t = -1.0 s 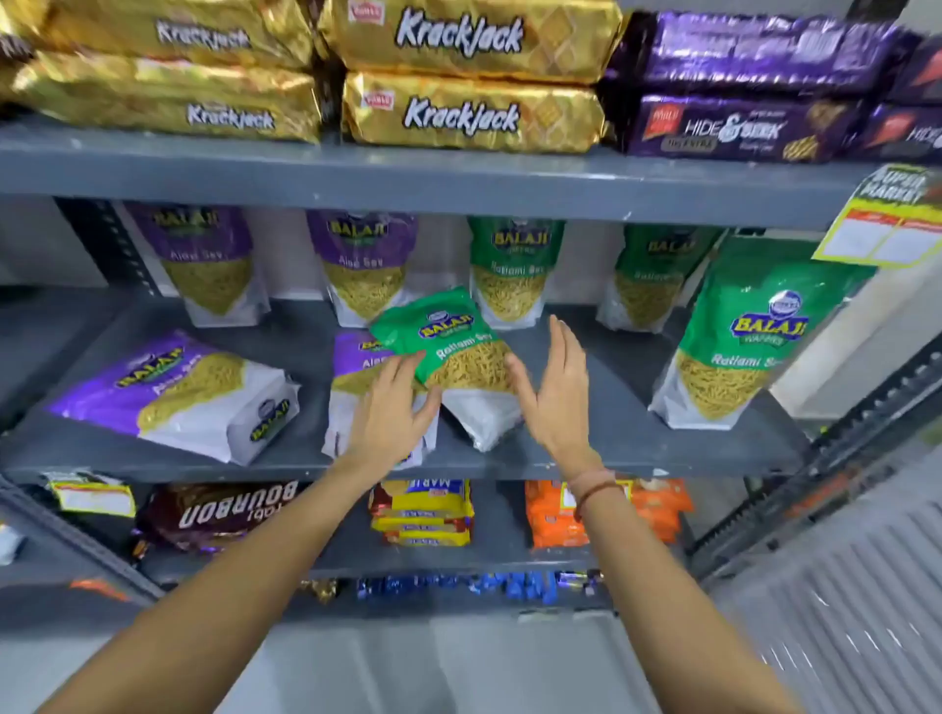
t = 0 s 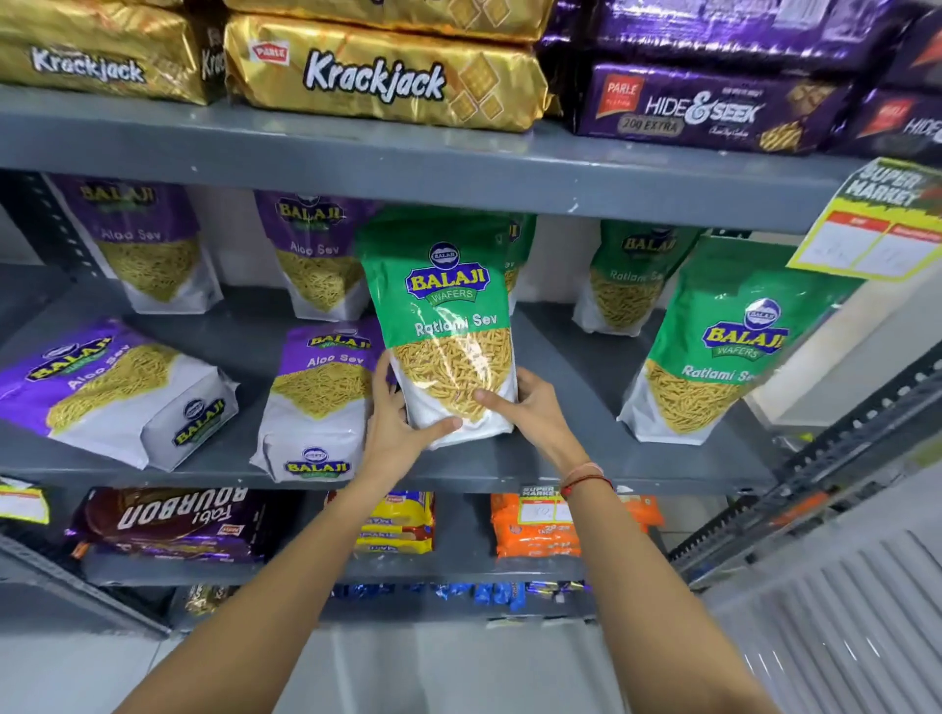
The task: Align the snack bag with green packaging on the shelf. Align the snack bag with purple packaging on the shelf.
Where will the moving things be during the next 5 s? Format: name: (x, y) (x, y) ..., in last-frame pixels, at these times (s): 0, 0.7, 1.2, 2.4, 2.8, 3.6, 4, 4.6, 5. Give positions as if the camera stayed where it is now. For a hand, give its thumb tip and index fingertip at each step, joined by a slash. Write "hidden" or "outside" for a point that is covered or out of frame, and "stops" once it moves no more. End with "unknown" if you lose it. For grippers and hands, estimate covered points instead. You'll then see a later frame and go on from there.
green Balaji Ratlami Sev bag: (445, 324) (492, 322) (557, 340) (552, 354) stops
purple Balaji Aloo Sev bag: (319, 400) (319, 400) (319, 400) (340, 350) (339, 321) (335, 331) (317, 313) stops
left hand: (466, 422)/(395, 353) (478, 410)/(445, 331) (517, 414)/(497, 366) (296, 400)/(297, 390) (292, 385)/(283, 359) (313, 405)/(289, 372) (185, 370)/(165, 338) (92, 412)/(100, 446) (95, 414)/(102, 418)
right hand: (475, 399)/(485, 378) (510, 391)/(531, 362) (545, 417)/(578, 382) (340, 410)/(356, 398) (347, 395)/(365, 370) (352, 406)/(382, 365) (336, 417)/(345, 420) (146, 367)/(203, 381) (156, 394)/(186, 402)

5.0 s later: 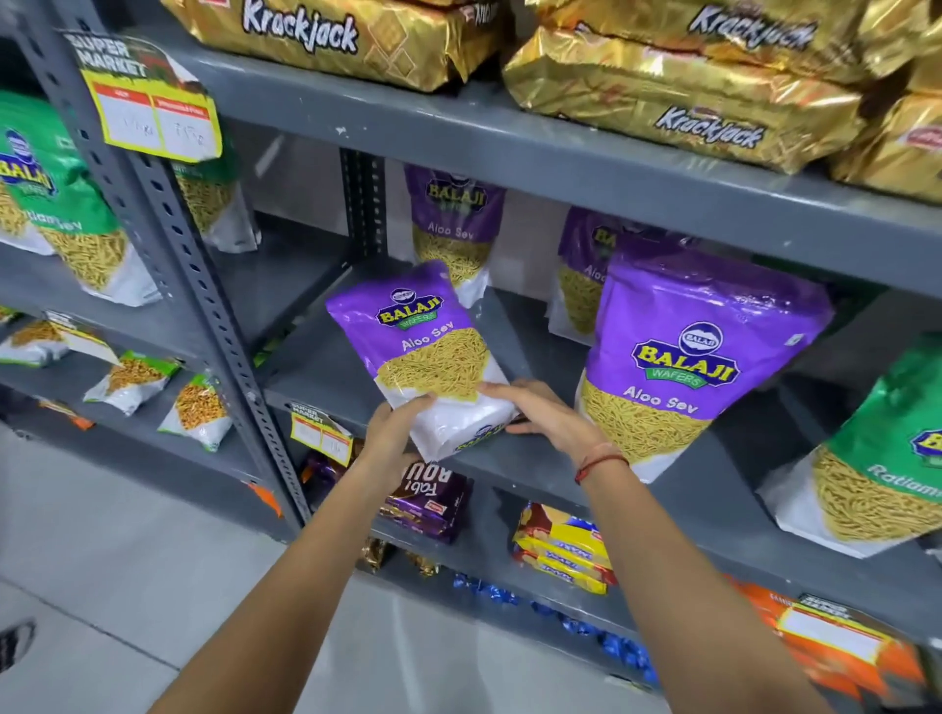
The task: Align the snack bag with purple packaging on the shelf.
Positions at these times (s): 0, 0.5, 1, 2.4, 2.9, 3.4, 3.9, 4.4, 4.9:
purple Balaji Aloo Sev bag: (681, 358) (681, 358) (681, 358) (681, 358) (681, 358) (681, 358) (673, 368) (613, 350) (608, 347)
purple Balaji Aloo Sev bag: (424, 358) (439, 299) (439, 299) (390, 280) (389, 283) (375, 281) stops
left hand: (434, 394)/(423, 393) (427, 354)/(423, 344) (421, 353)/(416, 340) (374, 375)/(361, 338) (374, 380)/(358, 342) (493, 432)/(478, 406) (596, 457)/(586, 417) (546, 440)/(543, 402) (543, 438)/(529, 421)
right hand: (478, 388)/(488, 398) (463, 396)/(493, 378) (463, 398)/(493, 376) (385, 381)/(425, 371) (389, 388)/(428, 374) (589, 459)/(598, 466) (623, 450)/(663, 428) (575, 435)/(615, 417) (644, 475)/(667, 461)

